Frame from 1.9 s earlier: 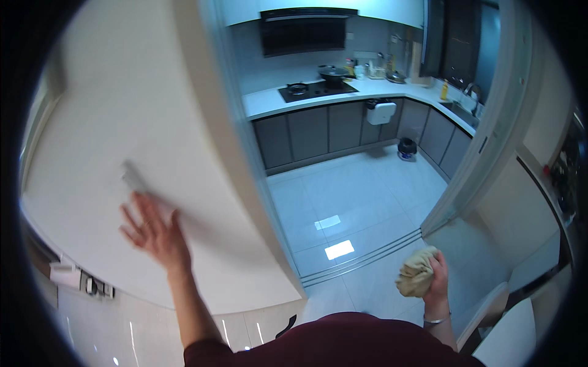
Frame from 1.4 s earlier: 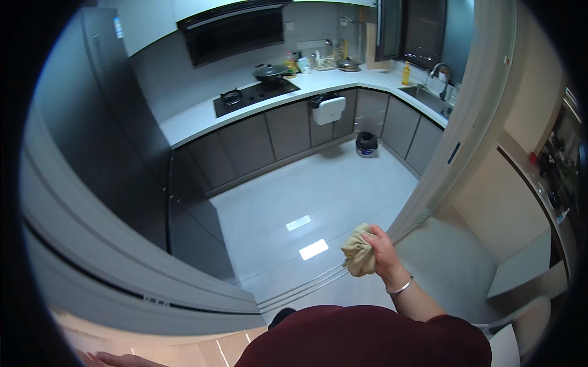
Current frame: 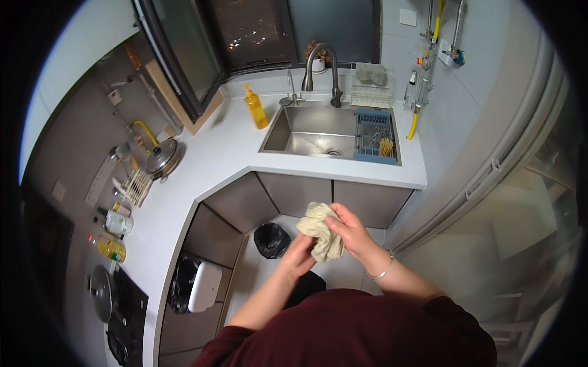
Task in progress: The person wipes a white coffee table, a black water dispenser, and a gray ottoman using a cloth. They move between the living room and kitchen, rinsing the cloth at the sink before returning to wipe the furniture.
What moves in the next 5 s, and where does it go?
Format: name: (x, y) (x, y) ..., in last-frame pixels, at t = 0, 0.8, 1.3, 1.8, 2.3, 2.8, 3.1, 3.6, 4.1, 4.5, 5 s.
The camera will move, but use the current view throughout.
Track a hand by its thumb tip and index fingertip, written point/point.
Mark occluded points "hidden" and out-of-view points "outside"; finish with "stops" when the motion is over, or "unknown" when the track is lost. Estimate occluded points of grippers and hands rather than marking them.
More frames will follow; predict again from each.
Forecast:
beige cleaning cloth: (321, 231) (307, 124) (308, 123) (312, 125) (301, 122) (314, 126) (310, 122) (320, 126) (315, 119) (299, 126) (305, 119)
left hand: (313, 232)/(320, 219) (303, 115)/(308, 119) (303, 117)/(315, 122) (295, 116)/(308, 119) (295, 117)/(306, 118) (302, 121)/(307, 121) (304, 119)/(312, 119) (306, 117)/(307, 119) (301, 122)/(313, 122) (289, 117)/(301, 122) (294, 115)/(305, 116)
right hand: (328, 218)/(322, 213) (340, 105)/(345, 102) (303, 121)/(306, 116) (301, 125)/(303, 122) (299, 122)/(301, 117) (315, 119)/(319, 115) (308, 122)/(307, 116) (322, 113)/(325, 120) (296, 126)/(299, 120) (296, 127)/(297, 123) (301, 123)/(304, 114)

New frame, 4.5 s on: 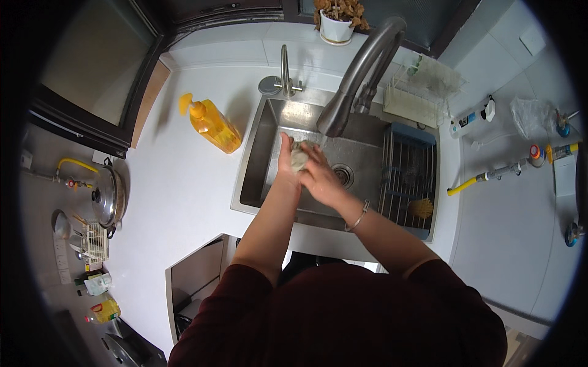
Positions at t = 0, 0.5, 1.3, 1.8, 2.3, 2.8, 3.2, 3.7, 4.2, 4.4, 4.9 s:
beige cleaning cloth: (300, 156) (312, 144) (321, 151) (323, 147) (321, 157) (326, 157) (334, 148) (327, 155) (324, 152) (328, 158) (336, 147)
left hand: (281, 134)/(300, 134) (290, 130)/(309, 126) (313, 130)/(328, 132) (316, 131)/(312, 122) (271, 139)/(270, 127) (318, 121)/(322, 110) (302, 135)/(303, 142) (315, 130)/(327, 134) (319, 126)/(334, 130) (325, 131)/(336, 130) (306, 130)/(318, 137)
right hand: (296, 168)/(296, 150) (306, 164)/(311, 141) (320, 149)/(320, 143) (332, 134)/(331, 137) (382, 131)/(375, 131) (329, 170)/(327, 147) (344, 144)/(342, 131) (320, 139)/(329, 137) (321, 158)/(322, 149) (322, 137)/(326, 136) (351, 122)/(340, 122)

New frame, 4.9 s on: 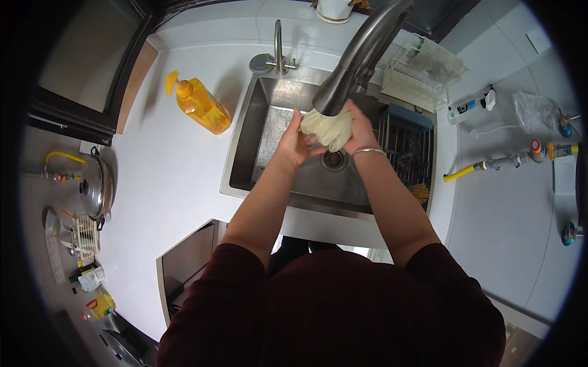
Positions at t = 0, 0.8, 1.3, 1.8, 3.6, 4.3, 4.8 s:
beige cleaning cloth: (327, 128) (320, 136) (328, 150) (315, 142) (310, 146) (307, 149) (386, 328)
left hand: (295, 110)/(308, 118) (298, 113)/(315, 117) (315, 121)/(319, 116) (298, 117)/(321, 121) (311, 134)/(319, 140) (320, 133)/(326, 135) (383, 333)/(395, 325)
right hand: (343, 102)/(331, 102) (357, 104)/(351, 105) (322, 142)/(318, 124) (317, 160)/(310, 144) (301, 158)/(304, 150) (303, 141)/(309, 137) (370, 325)/(382, 315)

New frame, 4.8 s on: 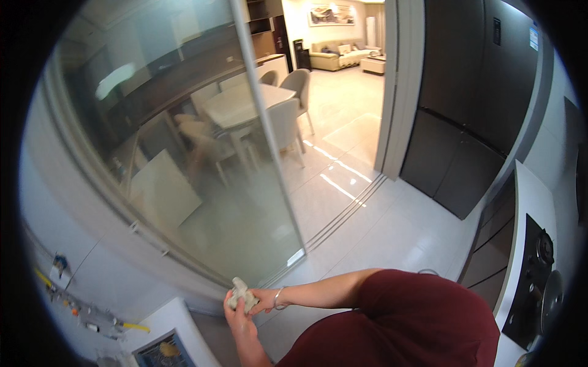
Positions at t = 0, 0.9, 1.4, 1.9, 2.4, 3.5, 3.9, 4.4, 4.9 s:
beige cleaning cloth: (242, 295) (351, 132) (344, 99) (343, 81) (361, 73) (372, 57) stops
left hand: (241, 302)/(232, 292) (354, 121)/(348, 119) (344, 88)/(340, 90) (340, 72)/(339, 75) (354, 66)/(354, 65) (367, 48)/(368, 49) (363, 49)/(368, 51) (372, 50)/(372, 52) (368, 51)/(368, 52)
right hand: (249, 316)/(243, 302) (353, 132)/(351, 130) (349, 92)/(348, 91) (347, 73)/(347, 73) (364, 65)/(364, 65) (377, 53)/(377, 54) (375, 50)/(375, 51) (382, 52)/(382, 53) (380, 52)/(380, 53)

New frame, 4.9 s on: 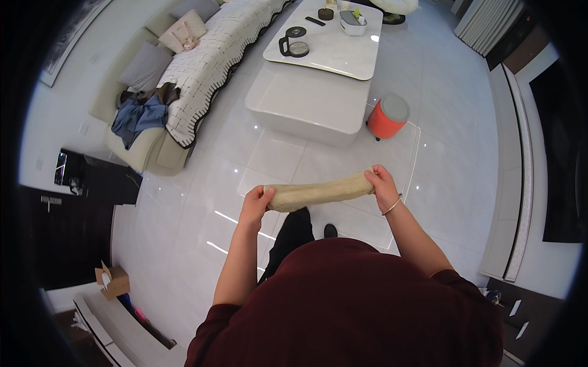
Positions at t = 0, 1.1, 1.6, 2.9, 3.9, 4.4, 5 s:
beige cleaning cloth: (320, 193) (323, 99) (312, 87) (331, 87) (257, 82) (261, 109) (352, 127)
left hand: (273, 187)/(276, 191) (288, 120)/(285, 114) (265, 116)/(266, 109) (243, 108)/(242, 104) (230, 108)/(229, 104) (232, 108)/(232, 103) (275, 99)/(277, 95)
right hand: (366, 173)/(367, 175) (342, 119)/(351, 120) (306, 79)/(323, 74) (329, 76)/(341, 70) (262, 81)/(262, 74) (271, 123)/(262, 115) (359, 147)/(360, 128)

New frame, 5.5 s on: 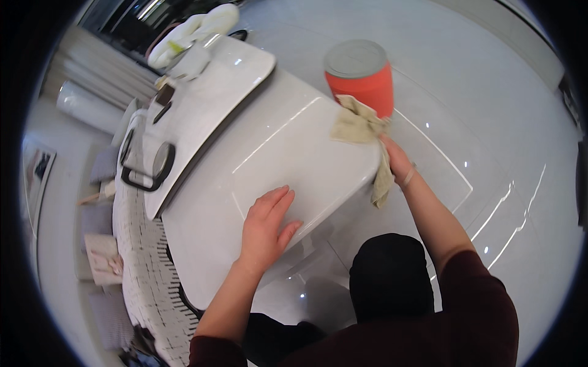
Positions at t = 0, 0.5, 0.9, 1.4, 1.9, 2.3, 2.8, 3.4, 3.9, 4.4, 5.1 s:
beige cleaning cloth: (367, 138) (369, 167) (358, 147) (326, 126) (390, 179) (358, 143) (220, 287) (341, 225) (378, 204) (252, 298) (201, 291)
left hand: (296, 225)/(290, 198) (319, 236)/(309, 210) (315, 242)/(304, 218) (322, 244)/(313, 222) (330, 230)/(328, 201) (261, 273)/(243, 254) (183, 327)/(176, 322) (180, 297)/(176, 292) (165, 288)/(165, 283) (167, 303)/(165, 298) (197, 294)/(196, 282)
right hand: (378, 137)/(367, 135) (357, 146)/(346, 147) (359, 138)/(344, 142) (312, 107)/(305, 116) (386, 155)/(374, 158) (357, 163)/(352, 147) (240, 292)/(224, 296) (354, 233)/(345, 230) (375, 188)/(371, 185) (248, 287)/(245, 289) (208, 284)/(195, 272)

